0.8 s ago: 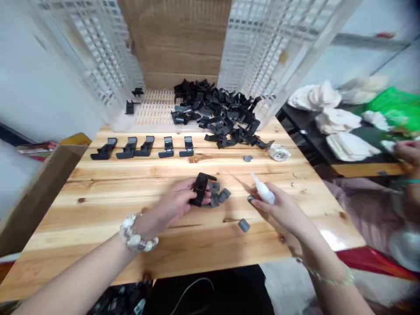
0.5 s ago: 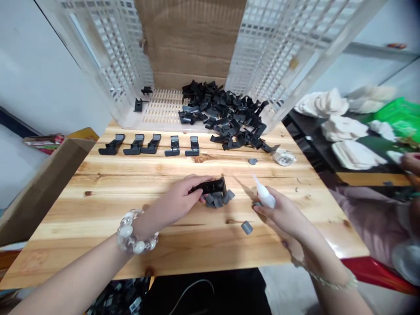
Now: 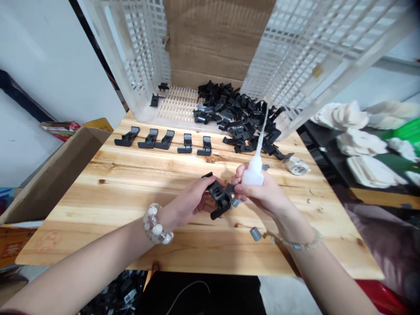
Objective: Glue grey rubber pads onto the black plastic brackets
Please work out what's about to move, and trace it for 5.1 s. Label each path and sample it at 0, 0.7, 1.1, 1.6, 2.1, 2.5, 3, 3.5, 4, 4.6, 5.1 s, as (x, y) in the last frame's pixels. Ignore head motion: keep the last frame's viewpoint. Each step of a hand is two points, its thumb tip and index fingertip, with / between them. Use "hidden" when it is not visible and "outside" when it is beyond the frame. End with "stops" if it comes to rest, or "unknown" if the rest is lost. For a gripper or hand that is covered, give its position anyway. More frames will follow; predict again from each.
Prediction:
white glue bottle with long nozzle: (253, 173) (244, 178) (245, 179) (249, 179) (241, 186) (238, 190) (244, 186) (261, 173) (270, 162) (297, 171) (300, 173)
black plastic bracket: (219, 198) (213, 200) (216, 199) (213, 191) (216, 193) (218, 194) (223, 192) (215, 187) (214, 189) (217, 198) (219, 206)
grey rubber pad: (252, 202) (229, 185) (226, 185) (229, 189) (220, 197) (222, 197) (223, 196) (215, 187) (215, 188) (219, 196) (222, 203)
left hand: (218, 176)/(225, 187) (221, 201)/(220, 187) (219, 211)/(221, 183) (222, 201)/(225, 176) (224, 205)/(225, 184) (222, 202)/(229, 192) (230, 199)/(232, 184) (221, 187)/(225, 181) (220, 188)/(225, 184) (226, 197)/(229, 195) (229, 206)/(233, 206)
right hand: (234, 189)/(238, 177) (231, 187)/(233, 181) (234, 185)/(235, 179) (232, 187)/(237, 182) (222, 196)/(230, 189) (219, 201)/(224, 189) (223, 199)/(233, 186) (248, 170)/(246, 164) (265, 161)/(269, 159) (293, 168)/(300, 177) (289, 172)/(297, 173)

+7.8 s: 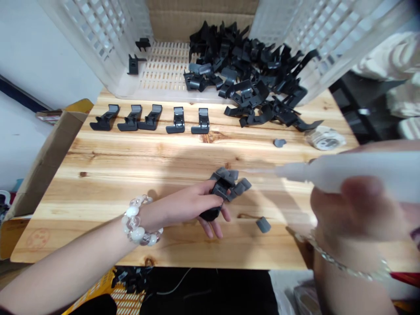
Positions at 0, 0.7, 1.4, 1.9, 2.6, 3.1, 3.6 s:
white glue bottle with long nozzle: hidden (265, 170) (256, 176) (252, 180) (255, 175) (252, 179) (255, 172)
black plastic bracket: (215, 199) (217, 175) (220, 190) (219, 191) (219, 192) (219, 193) (222, 190)
grey rubber pad: (220, 192) (217, 180) (223, 178) stops
left hand: (226, 200)/(231, 200) (224, 182)/(230, 171) (226, 191)/(231, 189) (225, 191)/(232, 189) (226, 192)/(231, 190) (225, 192)/(231, 192) (225, 194)/(233, 189)

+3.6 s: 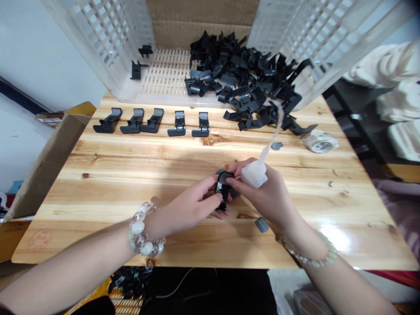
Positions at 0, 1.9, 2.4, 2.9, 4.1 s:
white glue bottle with long nozzle: (254, 173) (272, 160) (274, 156) (283, 152) (238, 165)
black plastic bracket: (222, 190) (98, 161) (71, 161) hidden (90, 153)
grey rubber pad: (224, 178) (111, 142) (101, 142) stops
left hand: (225, 195)/(233, 190) (123, 141)/(119, 142) unknown
right hand: (229, 180)/(235, 176) (243, 164)/(249, 169) (247, 159)/(255, 164) (260, 154)/(263, 160) (239, 179)/(236, 174)

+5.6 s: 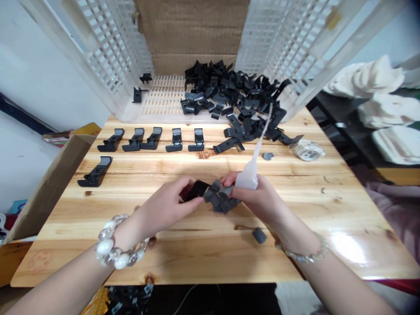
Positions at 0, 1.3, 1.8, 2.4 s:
white glue bottle with long nozzle: (247, 177) (230, 197) (235, 184) (268, 163)
black plastic bracket: (195, 191) (210, 210) (208, 201) (203, 198)
grey rubber pad: (226, 189) (211, 211) (208, 198) (204, 195)
left hand: (203, 199)/(201, 188) (219, 219)/(225, 210) (215, 198)/(217, 195) (211, 193)/(213, 192)
right hand: (226, 193)/(226, 185) (211, 211)/(218, 208) (218, 201)/(220, 187) (263, 160)/(264, 164)

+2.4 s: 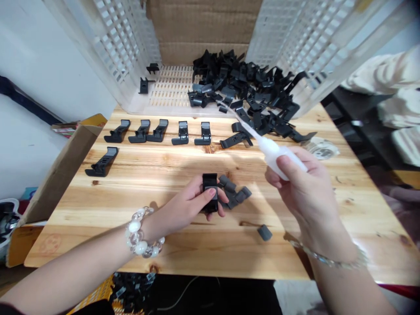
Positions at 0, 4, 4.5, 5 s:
white glue bottle with long nozzle: (281, 158) hidden hidden (325, 184)
black plastic bracket: (210, 192) (211, 218) stops
grey rubber pad: (211, 190) (217, 208) stops
left hand: (219, 188)/(220, 187) (227, 212)/(230, 207) stops

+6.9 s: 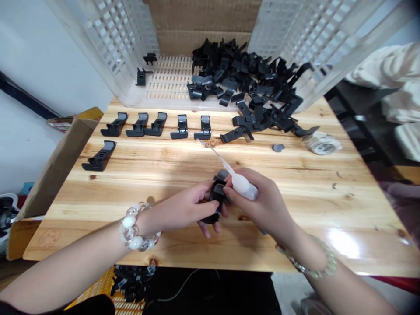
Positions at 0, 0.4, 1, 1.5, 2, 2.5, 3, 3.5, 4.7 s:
white glue bottle with long nozzle: (243, 186) (242, 188) (245, 179) (245, 180) (253, 180) (261, 176) (261, 176) (259, 177) (273, 175)
black plastic bracket: (215, 202) (216, 204) (219, 204) (219, 205) (210, 201) (208, 200) (207, 199) (207, 199) (128, 152)
grey rubber pad: (219, 189) (219, 189) (221, 190) (222, 190) (218, 185) (217, 184) (215, 183) (215, 184) (130, 143)
left hand: (226, 205)/(228, 201) (225, 206)/(232, 197) (226, 207)/(232, 199) (226, 206)/(229, 201) (219, 184)/(224, 196) (218, 182)/(222, 195) (217, 180)/(224, 190) (217, 181)/(221, 190) (137, 159)/(123, 144)
right hand: (226, 188)/(227, 189) (226, 189)/(229, 190) (218, 189)/(232, 184) (220, 192)/(231, 185) (231, 180)/(237, 180) (239, 176)/(244, 175) (239, 177)/(244, 176) (237, 177)/(243, 176) (247, 178)/(252, 178)

